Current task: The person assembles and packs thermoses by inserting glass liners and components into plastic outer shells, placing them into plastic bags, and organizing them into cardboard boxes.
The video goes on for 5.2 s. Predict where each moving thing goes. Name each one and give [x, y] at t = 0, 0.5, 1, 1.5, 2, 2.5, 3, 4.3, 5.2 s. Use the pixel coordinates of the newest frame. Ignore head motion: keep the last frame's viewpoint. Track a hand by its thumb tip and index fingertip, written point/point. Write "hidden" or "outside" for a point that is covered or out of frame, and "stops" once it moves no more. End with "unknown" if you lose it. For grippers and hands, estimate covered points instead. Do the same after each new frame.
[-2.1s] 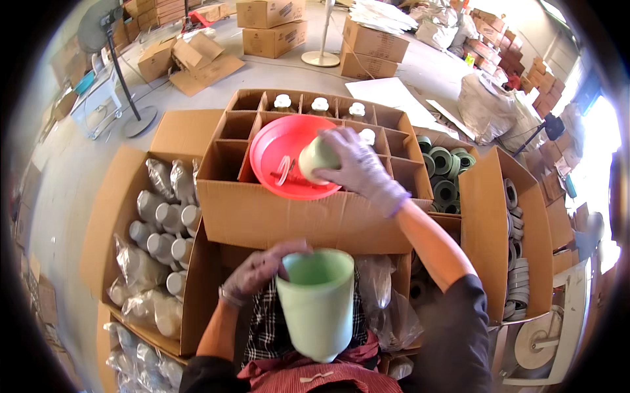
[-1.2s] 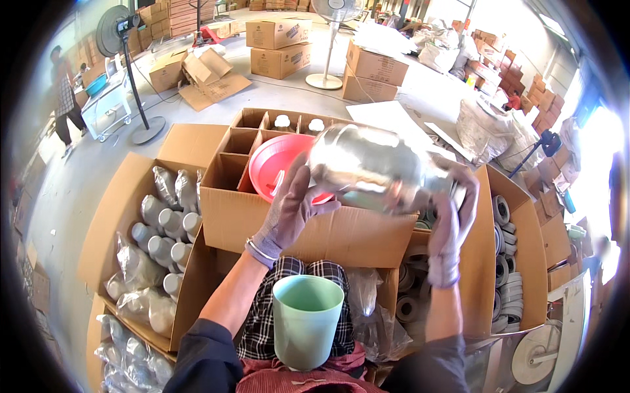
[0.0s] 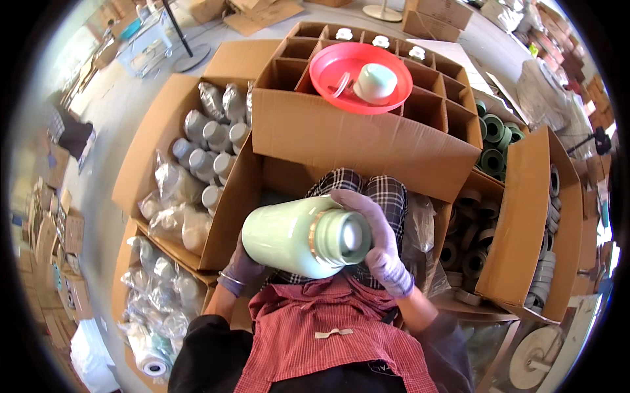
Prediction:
mint green thermos shell: [295, 236] [291, 205] [310, 194] [345, 240] [351, 251] [341, 243] [341, 243] [341, 250] [357, 265]
silver glass liner: [350, 236] [341, 198] [381, 219] [359, 211] [363, 230] hidden hidden hidden hidden
green thermos base: hidden hidden hidden [486, 168] [466, 159] [432, 145] [365, 124] [352, 201] [411, 262]
left hand: [276, 252]/[272, 224] [250, 233]/[267, 209] [286, 184]/[284, 159] [344, 225]/[331, 207] [372, 249]/[349, 219] [394, 185]/[393, 152] [351, 145]/[359, 122] [332, 186]/[347, 167] [332, 240]/[340, 238]
right hand: [378, 262]/[344, 193] [319, 221]/[352, 157] [348, 237]/[390, 182] [486, 168]/[486, 165] [461, 154]/[467, 150] [453, 137]/[463, 127] [365, 167]/[379, 116] [377, 211]/[369, 189] [423, 258]/[412, 231]

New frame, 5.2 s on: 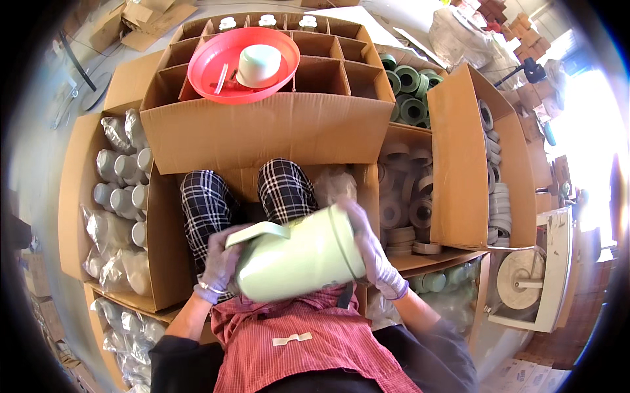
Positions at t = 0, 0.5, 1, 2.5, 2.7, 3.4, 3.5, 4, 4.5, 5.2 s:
mint green thermos shell: [293, 259] [287, 224] [284, 228] [177, 117] [179, 126] [173, 193] [212, 212] [217, 220] [212, 226] [209, 227]
mint green thermos cup lid: [258, 65] [258, 65] [258, 65] [260, 196] [267, 202] [215, 260] [212, 263] [199, 277] hidden hidden
green thermos base: [346, 242] [360, 223] [348, 200] [126, 65] [124, 73] [148, 139] [219, 166] [236, 178] [236, 199] [236, 207]
red pronged wrench: [230, 83] [230, 83] [230, 83] [230, 83] [230, 83] [230, 83] [238, 84] [264, 45] [229, 178] [247, 185]
left hand: [257, 245]/[266, 239] [254, 232]/[262, 216] [236, 207]/[249, 207] [220, 175]/[205, 160] [228, 182]/[213, 167] [149, 220]/[164, 206] [157, 219]/[177, 213] [173, 212]/[189, 212] [191, 199]/[202, 199] [178, 203]/[188, 207]
right hand: [357, 235]/[337, 210] [350, 188]/[335, 184] [346, 193]/[332, 155] [251, 204]/[252, 166] [258, 227]/[276, 176] [240, 102]/[243, 94] [247, 81]/[246, 69] [273, 45]/[275, 43] [244, 199]/[233, 199] [252, 206]/[238, 208]

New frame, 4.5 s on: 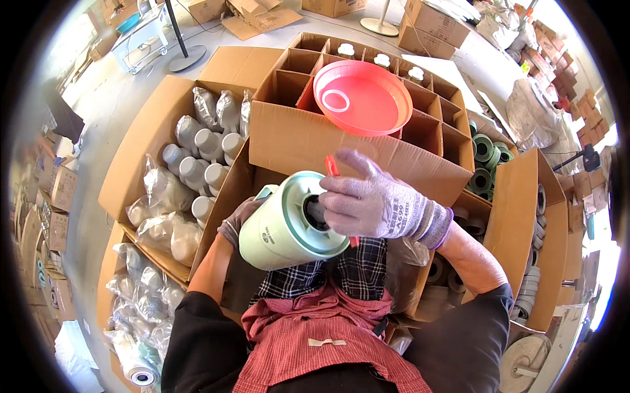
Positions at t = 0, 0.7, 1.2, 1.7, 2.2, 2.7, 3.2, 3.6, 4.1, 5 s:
mint green thermos shell: [278, 228] [274, 228] [277, 225] [283, 219] [301, 217] [346, 274] [336, 278] stops
mint green thermos cup lid: hidden hidden hidden hidden [257, 139] [341, 206] [361, 219] stops
green thermos base: [315, 213] [311, 220] [321, 220] [326, 213] [324, 263] [323, 321] [323, 318] [323, 318] [323, 318] hidden
red pronged wrench: [340, 196] [347, 207] [353, 220] [340, 219] [380, 85] [374, 101] stops
clear plastic bag: hidden hidden hidden hidden hidden hidden hidden [470, 365] [464, 362] [477, 169]
clear plastic bag: [412, 243] [412, 243] [412, 243] [412, 243] [412, 243] [412, 243] [421, 212] [417, 233] stops
left hand: [272, 197]/[281, 200] [258, 196]/[265, 203] [240, 200]/[248, 195] [245, 194]/[250, 188] [273, 163]/[275, 152] [340, 257]/[346, 241] [394, 187]/[390, 183] [359, 205]/[364, 199] [399, 211]/[393, 203] [436, 139]/[438, 143]
right hand: [345, 219]/[339, 216] [347, 227]/[335, 224] [340, 205]/[337, 214] [338, 224]/[336, 213] [381, 92]/[386, 83] [497, 196]/[498, 192] [449, 199]/[441, 200] [450, 286]/[454, 279] [443, 364]/[441, 366] [480, 154]/[472, 137]

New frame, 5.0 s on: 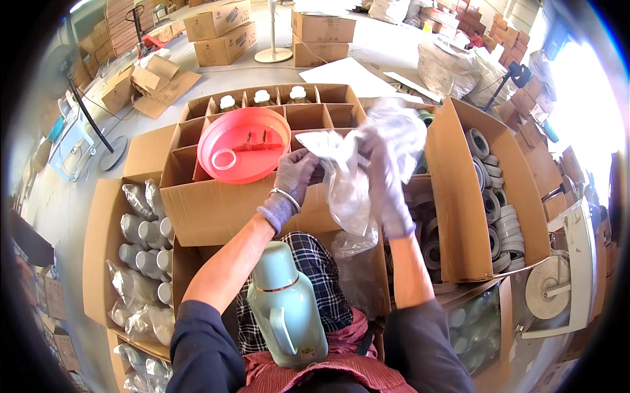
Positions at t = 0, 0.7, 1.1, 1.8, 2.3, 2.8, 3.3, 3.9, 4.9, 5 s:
mint green thermos shell: [288, 320] [288, 320] [293, 320] [290, 309] [309, 309] [424, 344] [419, 327] [419, 327] hidden hidden
mint green thermos cup lid: [275, 266] [275, 266] [293, 269] [274, 264] [299, 272] [478, 348] [429, 322] [429, 322] hidden hidden
clear plastic bag: [359, 167] [275, 244] [296, 288] [291, 296] [308, 303] [431, 348] [421, 326] [421, 326] hidden hidden
mint green thermos shell: hidden hidden hidden hidden hidden hidden hidden hidden [373, 265] [321, 263]
mint green thermos cup lid: hidden hidden hidden hidden hidden hidden hidden hidden [423, 324] [357, 342]
left hand: [321, 153]/[327, 155] [209, 249]/[221, 248] [268, 364]/[280, 354] [304, 378]/[304, 378] [298, 355]/[263, 300] [390, 340]/[402, 317] [373, 301]/[385, 286] [351, 287]/[358, 275] [299, 206]/[313, 195] [253, 203]/[265, 194]
right hand: [367, 146]/[360, 131] [322, 253]/[319, 235] [327, 295]/[326, 284] [322, 325]/[324, 301] [344, 318]/[362, 293] [439, 373]/[444, 362] [404, 340]/[411, 341] [433, 327]/[434, 328] [433, 319]/[417, 298] [426, 311]/[388, 287]

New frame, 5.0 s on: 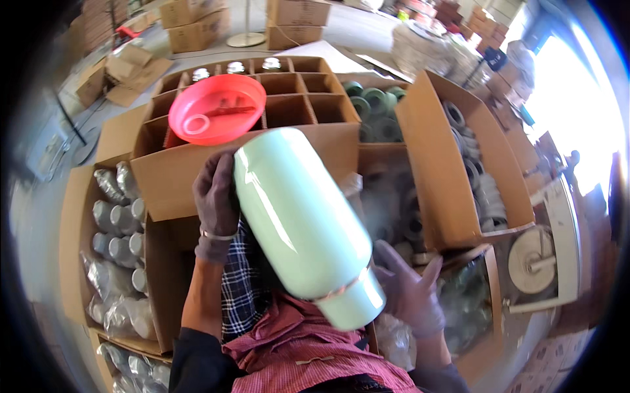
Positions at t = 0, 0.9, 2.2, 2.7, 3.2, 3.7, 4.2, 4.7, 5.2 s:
mint green thermos shell: [300, 214] [229, 197] [257, 265] [249, 289] [210, 294] [200, 272] [278, 273] [272, 255] hidden
mint green thermos cup lid: [351, 302] [246, 103] hidden [230, 113] stops
silver glass liner: [272, 65] [272, 65] [238, 144] [204, 243] [239, 262] [240, 249] [272, 259] hidden hidden
left hand: [225, 159]/[238, 151] [241, 233]/[237, 215] [217, 180]/[180, 100] [208, 257]/[183, 208] [224, 295]/[212, 259] [204, 266]/[187, 240] [272, 276]/[269, 245] [241, 272]/[256, 232] [240, 266]/[241, 247]
right hand: [421, 264]/[374, 246] [238, 115]/[238, 86] [306, 152]/[287, 157] [320, 289]/[313, 258] [246, 310]/[210, 234] [219, 290]/[217, 215] [340, 216]/[342, 212] [412, 177]/[409, 162] [385, 142]/[388, 136]

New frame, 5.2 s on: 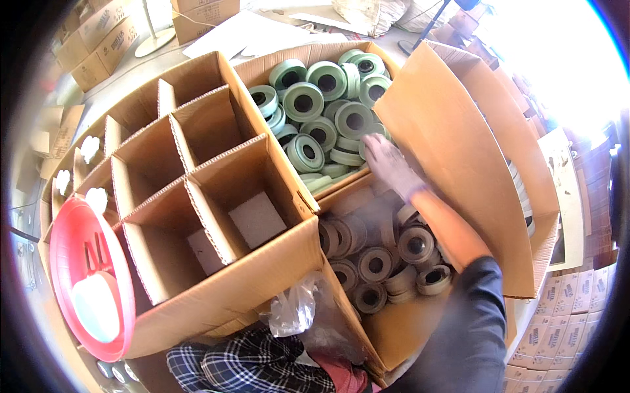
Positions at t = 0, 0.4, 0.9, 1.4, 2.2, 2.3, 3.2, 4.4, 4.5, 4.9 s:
green thermos base: hidden hidden hidden hidden [330, 164] [340, 159] outside [351, 380] [348, 375] outside
left hand: outside outside outside/[211, 389] outside/[217, 392] outside outside outside outside outside outside
right hand: [364, 152]/[366, 140] [373, 134]/[386, 126] [344, 91]/[352, 67] [324, 126]/[322, 115] [313, 160]/[331, 148] [330, 137]/[349, 132] outside/[221, 391] outside outside outside

